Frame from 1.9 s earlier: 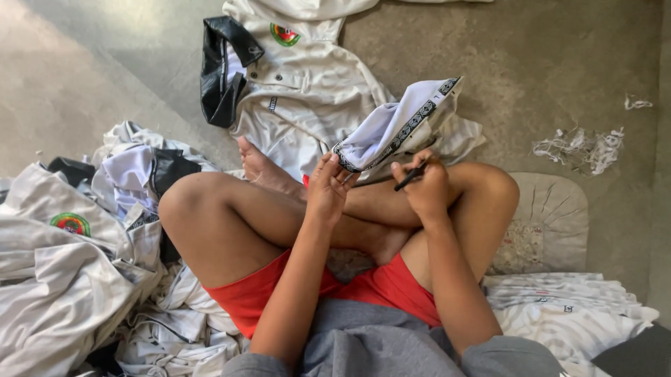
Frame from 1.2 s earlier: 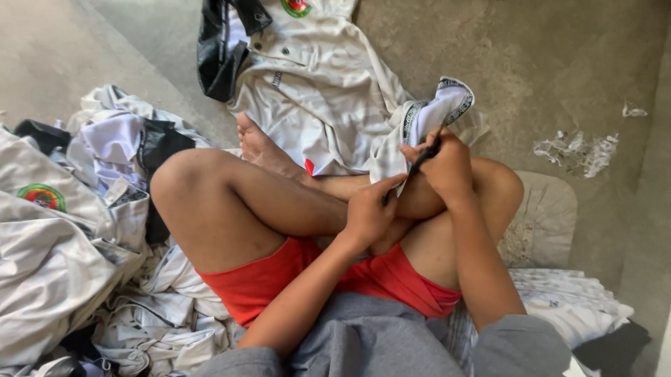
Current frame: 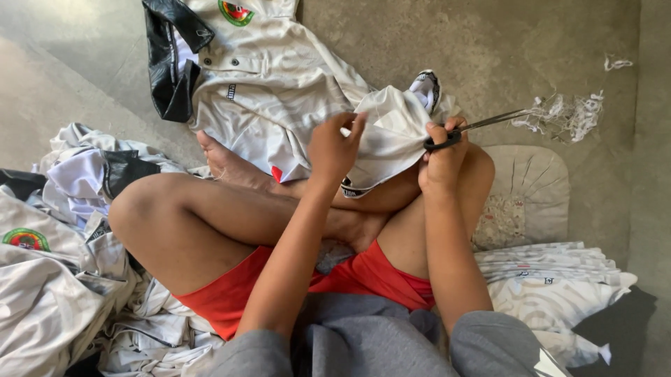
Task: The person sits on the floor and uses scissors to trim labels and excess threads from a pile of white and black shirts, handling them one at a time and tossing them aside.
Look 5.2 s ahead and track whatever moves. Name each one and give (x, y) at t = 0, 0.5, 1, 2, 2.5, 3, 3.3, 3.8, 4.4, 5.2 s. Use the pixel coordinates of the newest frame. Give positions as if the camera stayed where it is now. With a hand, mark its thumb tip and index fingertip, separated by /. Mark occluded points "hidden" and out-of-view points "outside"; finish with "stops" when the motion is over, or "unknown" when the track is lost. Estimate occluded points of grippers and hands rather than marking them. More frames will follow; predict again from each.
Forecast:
white long-sleeved shirt with black collar: (299, 89) (300, 91) (301, 85) (338, 89) (314, 91) (287, 94) (280, 84) (277, 90) (279, 84) (287, 83)
black-handled scissors: (463, 129) (460, 129) (459, 123) (477, 115) (464, 120) (360, 176) (384, 161) (397, 146) (371, 149) (400, 123)
left hand: (364, 112)/(358, 117) (350, 85)/(350, 88) (524, 52)/(523, 62) (453, 141)/(445, 121) (364, 117)/(366, 119) (311, 124)/(314, 127) (293, 98)/(296, 96) (353, 146)/(343, 147) (281, 109)/(282, 113) (324, 132)/(322, 136)
right hand: (430, 121)/(447, 130) (427, 122)/(444, 129) (435, 117)/(450, 127) (456, 98)/(460, 108) (417, 115)/(440, 123) (335, 175)/(354, 169) (358, 152)/(375, 156) (356, 146)/(379, 152) (344, 149)/(364, 145) (375, 126)/(398, 127)

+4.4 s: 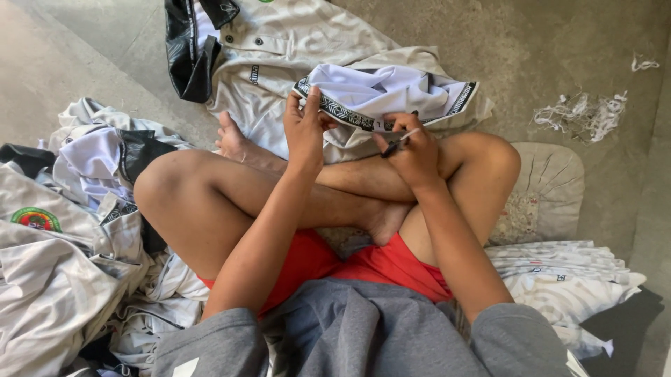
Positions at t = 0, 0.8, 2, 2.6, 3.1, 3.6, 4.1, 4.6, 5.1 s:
white long-sleeved shirt with black collar: (315, 63) (319, 62) (340, 68) (341, 67) (356, 64) (345, 58) (344, 61) (342, 63) (336, 57)
black-handled scissors: (404, 136) (432, 110) (512, 105) (504, 106) (528, 103) (530, 98) (513, 118) (538, 122) (543, 125)
left hand: (316, 90)/(314, 94) (354, 116)/(352, 120) (428, 154)/(433, 138) (446, 141)/(449, 137) (428, 109)/(453, 87) (466, 108)/(462, 88) (451, 106)/(440, 97) (454, 100)/(439, 81) (402, 73)/(402, 73)
right hand: (375, 135)/(398, 131) (407, 113)/(430, 114) (476, 95)/(496, 104) (457, 91)/(477, 105) (477, 112)/(503, 107) (488, 119)/(507, 107) (460, 108)/(491, 113) (509, 100)/(525, 116) (529, 100)/(536, 116)

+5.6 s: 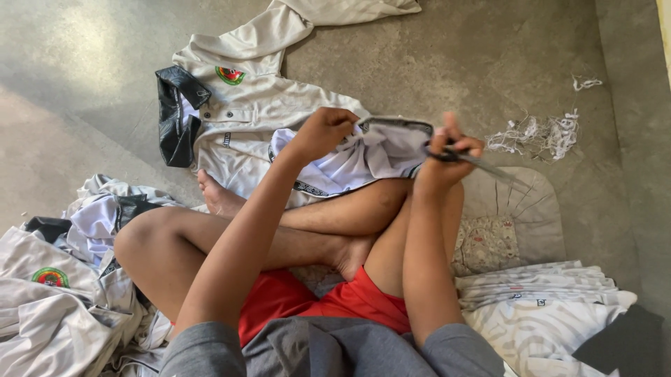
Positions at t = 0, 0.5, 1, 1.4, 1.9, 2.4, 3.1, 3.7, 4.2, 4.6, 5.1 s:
white long-sleeved shirt with black collar: (278, 117) (277, 121) (280, 110) (268, 111) (258, 125) (263, 124) (258, 125) (260, 126) (265, 123) (246, 126) (253, 131)
black-handled scissors: (467, 158) (428, 146) (481, 149) (386, 158) (402, 144) (379, 149) (355, 170) (352, 166) (341, 167) (331, 124) (332, 103)
left hand: (347, 132)/(359, 131) (364, 146)/(373, 138) (317, 146)/(314, 146) (320, 144)/(325, 146) (301, 175)/(304, 177) (328, 184)/(324, 176) (308, 142)/(317, 144) (310, 157)/(312, 150) (315, 163)/(316, 161) (286, 149)/(295, 146) (234, 131)/(237, 119)
right hand: (443, 128)/(458, 147) (391, 132)/(417, 144) (477, 127)/(484, 145) (341, 147)/(366, 154) (373, 136)/(390, 141) (350, 144)/(370, 151) (325, 158)/(340, 166) (326, 164)/(339, 168) (311, 167)/(329, 169) (315, 130)/(330, 118) (335, 111)/(333, 104)

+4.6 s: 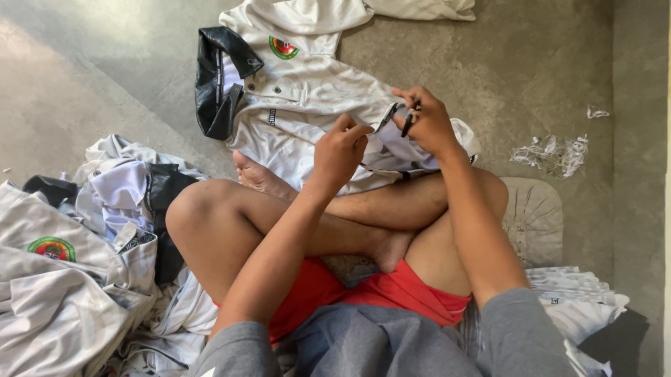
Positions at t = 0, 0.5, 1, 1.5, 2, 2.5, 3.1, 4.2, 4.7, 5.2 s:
white long-sleeved shirt with black collar: (320, 105) (331, 111) (327, 114) (334, 115) (332, 109) (331, 114) (339, 113) (344, 121) (354, 120) (380, 120)
black-handled scissors: (411, 115) (410, 95) (434, 109) (459, 132) (440, 146) (404, 147) (451, 135) (413, 140) (415, 136) (391, 139)
left hand: (359, 134)/(369, 133) (319, 108)/(331, 96) (291, 105)/(295, 90) (279, 104)/(282, 91) (382, 168)/(391, 167) (263, 110)/(227, 91) (312, 122)/(304, 86) (313, 107)/(302, 91) (328, 126)/(328, 107) (373, 177)/(365, 162)
right hand: (391, 120)/(412, 109) (410, 104)/(413, 96) (419, 117)/(431, 111) (453, 127)/(459, 126) (413, 138)/(430, 150) (396, 149)/(404, 139) (429, 128)/(446, 118) (400, 144)/(414, 143) (400, 142)/(415, 142) (376, 139)/(392, 137)

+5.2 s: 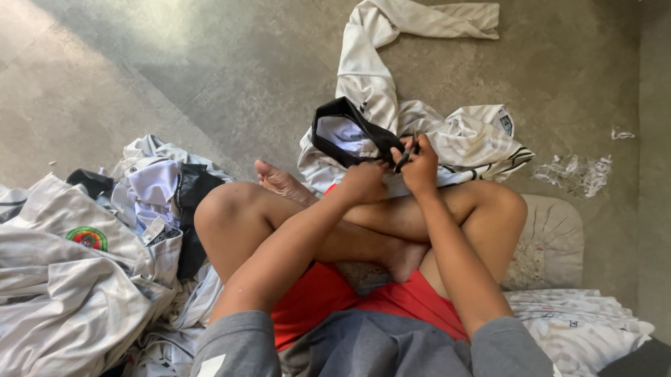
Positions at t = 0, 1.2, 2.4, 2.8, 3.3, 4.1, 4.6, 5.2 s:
white long-sleeved shirt with black collar: (398, 131) (407, 134) (388, 141) (388, 128) (400, 139) (407, 136) stops
black-handled scissors: (409, 150) (394, 168) (444, 46) (412, 89) (395, 178) (419, 163) (422, 165) (432, 162)
left hand: (389, 186)/(381, 171) (359, 153)/(369, 130) (350, 130)/(336, 115) (346, 96)/(336, 90) (366, 148)/(364, 138) (368, 149)/(378, 149) (398, 163)/(375, 165) (393, 161)/(381, 151)
right hand: (394, 149)/(410, 147) (381, 165)/(391, 162) (429, 40)/(446, 46) (392, 86)/(405, 86) (382, 168)/(390, 169) (389, 167)/(408, 164) (392, 169)/(409, 166) (403, 157)/(419, 159)

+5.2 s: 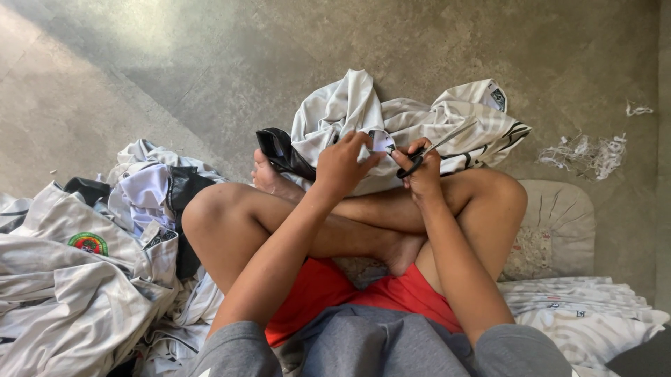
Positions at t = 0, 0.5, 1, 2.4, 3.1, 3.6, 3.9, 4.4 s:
black-handled scissors: (424, 154) (425, 153) (396, 177) (376, 203) (371, 197) (381, 189) (382, 188) (376, 202)
left hand: (380, 155)/(367, 146) (374, 159)/(375, 156) (378, 153)/(370, 154) (379, 141)/(368, 153) (381, 148)/(369, 157) (391, 161)/(378, 168) (390, 163)/(379, 167) (382, 145)/(375, 155)
right hand: (393, 150)/(410, 151) (395, 150)/(412, 152) (369, 166)/(391, 172) (364, 219)/(345, 216) (361, 200)/(345, 204) (368, 193)/(353, 200) (367, 186)/(360, 221) (371, 210)/(348, 214)

